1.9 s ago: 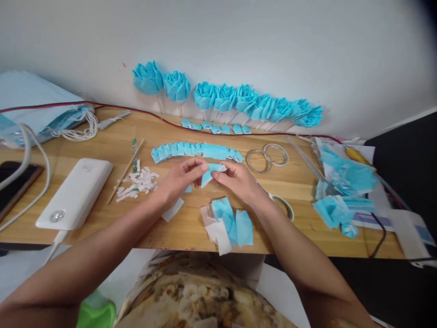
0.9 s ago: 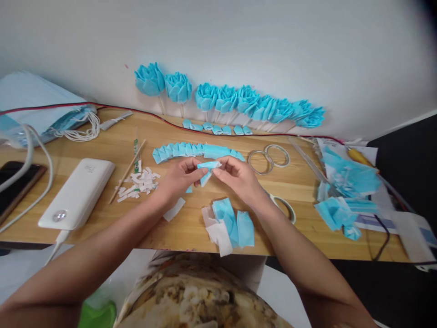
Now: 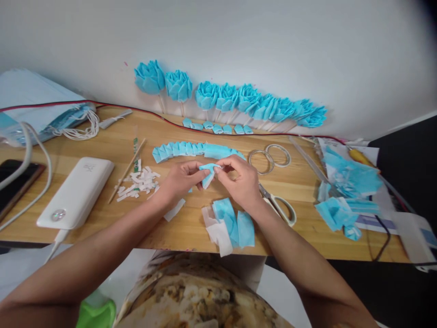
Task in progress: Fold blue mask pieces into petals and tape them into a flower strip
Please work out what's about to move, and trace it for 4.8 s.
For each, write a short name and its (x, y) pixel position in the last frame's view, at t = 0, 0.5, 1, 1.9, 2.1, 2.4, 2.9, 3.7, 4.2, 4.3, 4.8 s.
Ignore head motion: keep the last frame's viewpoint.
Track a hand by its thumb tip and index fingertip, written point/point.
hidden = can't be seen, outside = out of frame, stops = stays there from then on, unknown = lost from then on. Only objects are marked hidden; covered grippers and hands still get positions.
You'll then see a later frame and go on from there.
folded blue mask petal: (208, 173) (207, 170) (205, 165) (209, 171) (210, 171) (210, 169) (210, 172) (206, 169) (204, 168) (203, 167) (202, 163)
left hand: (215, 171)/(209, 177) (214, 168)/(207, 173) (207, 162)/(207, 169) (212, 169)/(210, 175) (214, 170)/(210, 175) (210, 168)/(208, 173) (214, 171)/(211, 177) (212, 167)/(210, 170) (208, 165)/(208, 167) (207, 163)/(207, 165) (207, 162)/(205, 164)
right hand: (217, 167)/(215, 170) (222, 164)/(217, 159) (223, 166)/(212, 160) (218, 165)/(215, 163) (219, 162)/(217, 164) (223, 159)/(217, 153) (218, 166)/(218, 167) (222, 170)/(205, 164) (226, 166)/(213, 160) (225, 165)/(215, 159) (209, 173)/(200, 176)

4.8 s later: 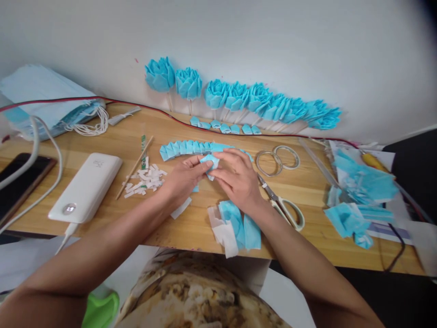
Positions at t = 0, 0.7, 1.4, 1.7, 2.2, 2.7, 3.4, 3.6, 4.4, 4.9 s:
left hand: (216, 161)/(213, 164) (216, 164)/(215, 166) (218, 167)/(215, 169) (218, 167)/(215, 170) (217, 164)/(215, 170) (221, 169)/(216, 171) (217, 170)/(209, 176) (219, 169)/(213, 176) (214, 168)/(208, 173) (214, 170)/(210, 173)
right hand: (217, 173)/(208, 176) (218, 169)/(221, 171) (218, 169)/(220, 162) (219, 170)/(223, 171) (223, 168)/(227, 170) (222, 169)/(224, 171) (221, 172)/(223, 175) (223, 170)/(226, 175) (252, 153)/(241, 154) (278, 188)/(271, 185)

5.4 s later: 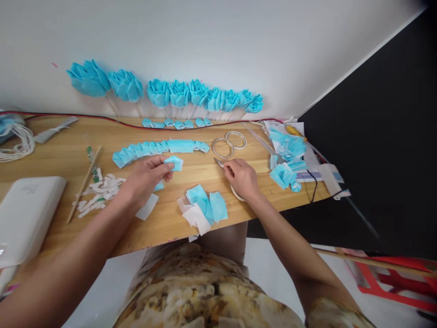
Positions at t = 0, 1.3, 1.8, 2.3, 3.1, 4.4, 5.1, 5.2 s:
folded blue mask petal: (175, 164) (176, 166) (176, 165) (181, 166) (178, 160) (185, 167) (176, 155) (176, 154)
left hand: (175, 165)/(172, 169) (177, 166)/(173, 172) (177, 165)/(172, 171) (177, 162)/(176, 168) (176, 163)/(174, 169) (181, 171)/(176, 178) (174, 162)/(170, 169) (174, 161)/(169, 169)
right hand: (227, 167)/(223, 169) (184, 169)/(180, 173) (188, 163)/(179, 159) (185, 164)/(175, 150) (183, 165)/(176, 151) (186, 158)/(181, 149) (193, 147)/(182, 148) (189, 151)/(181, 153)

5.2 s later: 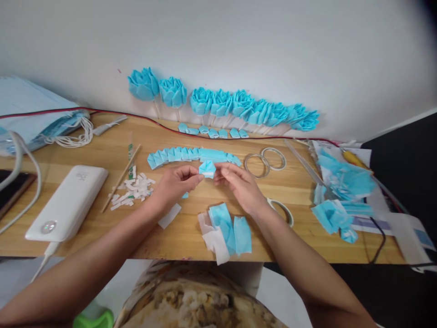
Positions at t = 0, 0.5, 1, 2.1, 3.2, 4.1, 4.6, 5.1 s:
folded blue mask petal: (208, 169) (205, 177) (207, 173) (208, 181) (207, 206) (218, 238) (216, 262) (214, 268)
wooden stick: (122, 179) (122, 179) (122, 179) (122, 179) (107, 176) (147, 96) (196, 187) (172, 134)
clear wrapper with green print: (131, 161) (131, 161) (131, 161) (131, 161) (130, 134) (179, 151) (186, 156) (184, 162)
left hand: (204, 176)/(197, 183) (203, 168)/(199, 179) (207, 178)/(198, 188) (208, 185)/(199, 194) (197, 206)/(200, 218) (215, 241)/(200, 242) (213, 265)/(201, 267) (212, 273)/(200, 270)
right hand: (222, 168)/(213, 167) (211, 183)/(214, 190) (212, 180)/(215, 189) (311, 164)/(305, 160) (117, 159)/(126, 166) (170, 124)/(161, 125) (211, 185)/(198, 181) (182, 158)/(178, 160)

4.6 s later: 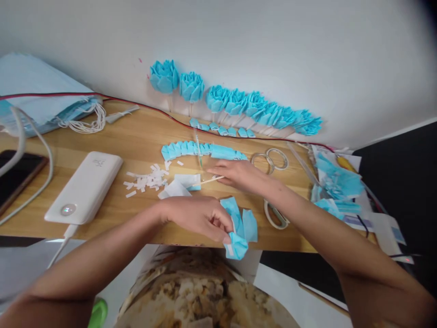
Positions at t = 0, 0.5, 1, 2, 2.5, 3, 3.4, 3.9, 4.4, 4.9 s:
folded blue mask petal: (236, 246) (235, 251) (231, 254) (241, 224) (191, 191) (139, 157) (147, 181) (134, 167) (122, 166) (125, 166)
wooden stick: (208, 180) (194, 128) (190, 130) (214, 119) (219, 137) (198, 144) (161, 154) (172, 142) (165, 148) (162, 147)
strip of blue petals: (205, 149) (205, 149) (205, 149) (209, 141) (214, 151) (196, 154) (216, 156) (176, 158) (218, 160) (218, 160)
clear wrapper with green print: (198, 150) (198, 155) (197, 154) (213, 141) (215, 148) (208, 143) (195, 146) stops
left hand: (234, 248)/(221, 250) (235, 253)/(220, 253) (230, 258)/(215, 254) (235, 222)/(222, 225) (219, 198)/(212, 206) (139, 165)/(142, 179) (149, 185)/(151, 191) (133, 172)/(139, 176) (124, 172)/(130, 179) (123, 172)/(132, 178)
right hand: (222, 179)/(209, 175) (200, 152)/(195, 153) (194, 147)/(193, 143) (216, 142)/(208, 134) (218, 151)/(218, 145) (201, 156)/(203, 166) (170, 160)/(171, 168) (180, 151)/(177, 157) (176, 156)/(171, 159) (168, 151)/(161, 151)

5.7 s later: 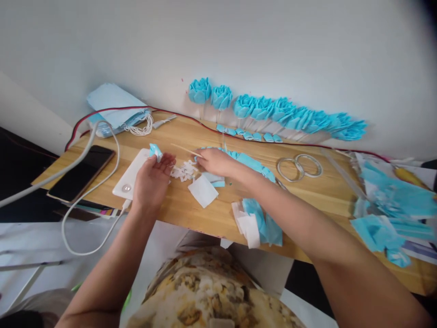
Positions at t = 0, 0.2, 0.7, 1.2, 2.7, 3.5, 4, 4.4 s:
folded blue mask petal: (156, 151) (155, 151) (152, 159) (154, 161) (189, 189) (174, 175) (154, 161) (213, 197)
wooden stick: (188, 151) (182, 146) (173, 148) (179, 145) (187, 145) (177, 145) (186, 132) (207, 154)
left hand: (157, 155)/(162, 156) (157, 156)/(163, 156) (151, 164)/(156, 162) (156, 166)/(156, 169) (189, 193)/(191, 206) (175, 178)/(177, 192) (156, 163)/(157, 177) (209, 200)/(210, 205)
right hand: (200, 158)/(194, 162) (188, 160)/(184, 157) (178, 156)/(180, 161) (187, 161)/(183, 159) (182, 158)/(181, 159) (186, 161)/(176, 156) (187, 155)/(178, 152) (218, 167)/(208, 164)

